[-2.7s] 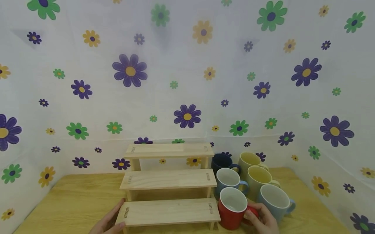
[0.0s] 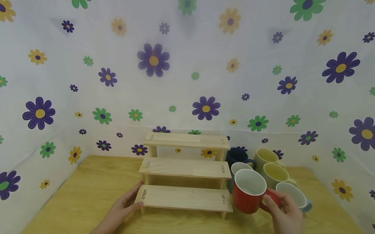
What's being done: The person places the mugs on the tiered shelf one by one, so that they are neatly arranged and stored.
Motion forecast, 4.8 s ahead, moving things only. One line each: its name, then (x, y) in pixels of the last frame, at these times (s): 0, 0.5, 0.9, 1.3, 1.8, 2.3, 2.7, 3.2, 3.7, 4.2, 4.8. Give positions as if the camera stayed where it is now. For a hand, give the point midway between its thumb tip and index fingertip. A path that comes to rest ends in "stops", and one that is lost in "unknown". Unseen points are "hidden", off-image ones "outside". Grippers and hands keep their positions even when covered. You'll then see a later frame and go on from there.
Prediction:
red mug: (249, 191) (229, 176) (208, 162) (189, 146) (170, 132) (163, 128) stops
right hand: (262, 189) (246, 172) (223, 157) (204, 140) (184, 126) (176, 122) (174, 121) (175, 121) (181, 125) (187, 139) (197, 161)

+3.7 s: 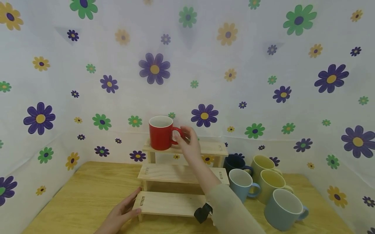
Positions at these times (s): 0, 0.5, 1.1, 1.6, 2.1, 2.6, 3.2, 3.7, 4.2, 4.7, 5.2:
right hand: (180, 130) (186, 144) (196, 166) (209, 182) (230, 190) (242, 191) (257, 191) (274, 189) (278, 194) (285, 198) (289, 199)

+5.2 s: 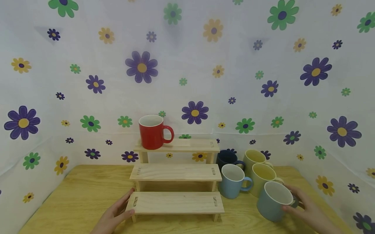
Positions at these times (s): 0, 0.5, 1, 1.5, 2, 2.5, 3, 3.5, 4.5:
light blue mug: (275, 201) (275, 201) (275, 201) (274, 201) (274, 201) (274, 201) (273, 202) (270, 196) (267, 181)
right hand: (280, 191) (282, 193) (285, 193) (286, 193) (285, 196) (286, 195) (286, 192) (283, 184) (283, 172)

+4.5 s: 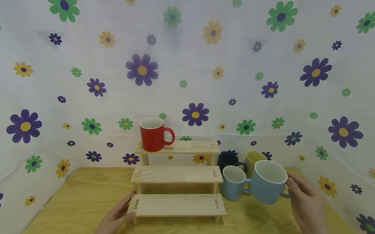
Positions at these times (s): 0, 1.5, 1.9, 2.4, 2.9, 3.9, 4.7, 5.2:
light blue mug: (268, 182) (209, 140) (206, 137) (204, 135) stops
right hand: (285, 173) (223, 129) (219, 128) (217, 126) (216, 126) (226, 149) (235, 168) (240, 174)

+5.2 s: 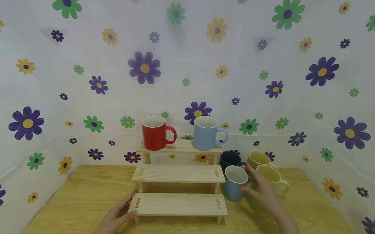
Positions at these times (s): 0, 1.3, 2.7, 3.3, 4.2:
right hand: (243, 174) (242, 180) (244, 177) (245, 177) (251, 170)

